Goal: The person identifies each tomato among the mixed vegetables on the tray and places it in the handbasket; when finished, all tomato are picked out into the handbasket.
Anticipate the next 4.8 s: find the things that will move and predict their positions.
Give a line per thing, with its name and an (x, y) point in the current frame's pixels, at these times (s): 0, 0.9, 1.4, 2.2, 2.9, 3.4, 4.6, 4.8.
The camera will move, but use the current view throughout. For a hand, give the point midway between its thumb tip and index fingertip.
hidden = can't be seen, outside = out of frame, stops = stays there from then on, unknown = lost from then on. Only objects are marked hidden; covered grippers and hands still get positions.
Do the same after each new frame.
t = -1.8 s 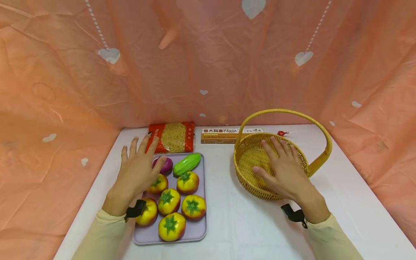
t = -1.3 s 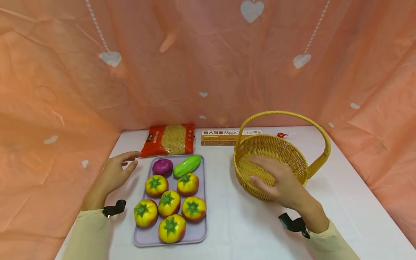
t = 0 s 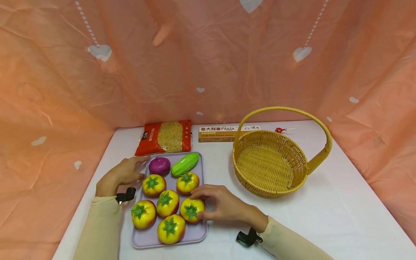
yellow-red tomato: (192, 210) (199, 199) (239, 168) (253, 172) (248, 172) (249, 176) stops
right hand: (191, 210) (197, 199) (238, 169) (252, 173) (245, 173) (245, 171) (194, 180) (187, 179)

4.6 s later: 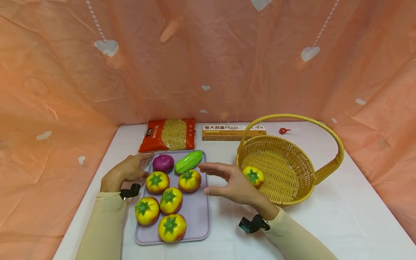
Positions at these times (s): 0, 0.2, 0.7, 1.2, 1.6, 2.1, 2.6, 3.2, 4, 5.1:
yellow-red tomato: (190, 181) (190, 181) (189, 181) (189, 183) (199, 183) (251, 184) (277, 185) (256, 178) stops
right hand: (199, 178) (191, 177) (189, 175) (188, 180) (199, 181) (251, 182) (276, 183) (254, 179) (254, 173) (179, 225)

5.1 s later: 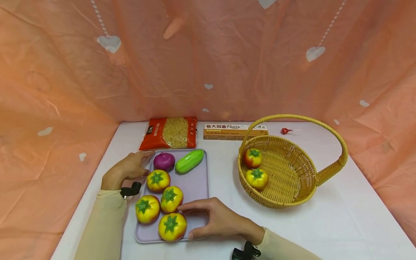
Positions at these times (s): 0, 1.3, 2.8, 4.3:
yellow-red tomato: (172, 227) (199, 210) (256, 177) (255, 177)
right hand: (180, 224) (199, 209) (254, 178) (176, 184)

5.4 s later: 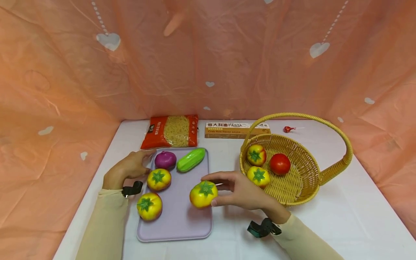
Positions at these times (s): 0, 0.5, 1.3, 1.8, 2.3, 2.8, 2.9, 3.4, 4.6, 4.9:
yellow-red tomato: (203, 194) (271, 176) (278, 164) (279, 170) (284, 174) stops
yellow-red tomato: (150, 207) (150, 207) (150, 207) (150, 207) (150, 207) (150, 207) (150, 207) (150, 207) (152, 211) (166, 211)
right hand: (204, 190) (272, 175) (276, 162) (276, 165) (260, 172) (202, 196) (192, 201) (155, 206) (148, 211) (164, 210)

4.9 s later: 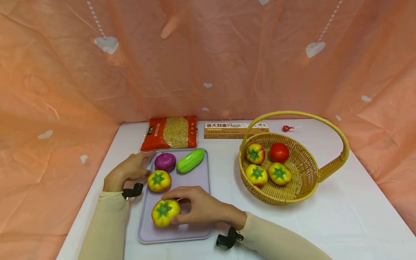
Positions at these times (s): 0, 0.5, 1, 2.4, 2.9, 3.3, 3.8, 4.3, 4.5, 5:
yellow-red tomato: (166, 212) (233, 195) (277, 182) (265, 184) (269, 183) stops
right hand: (164, 211) (233, 191) (276, 179) (261, 184) (257, 176) (217, 181) (175, 174) (157, 180) stops

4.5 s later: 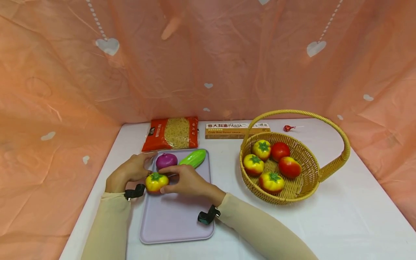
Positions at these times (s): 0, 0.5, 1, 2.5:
yellow-red tomato: (157, 183) (157, 182) (176, 189) (276, 165)
right hand: (157, 182) (157, 181) (177, 186) (274, 165)

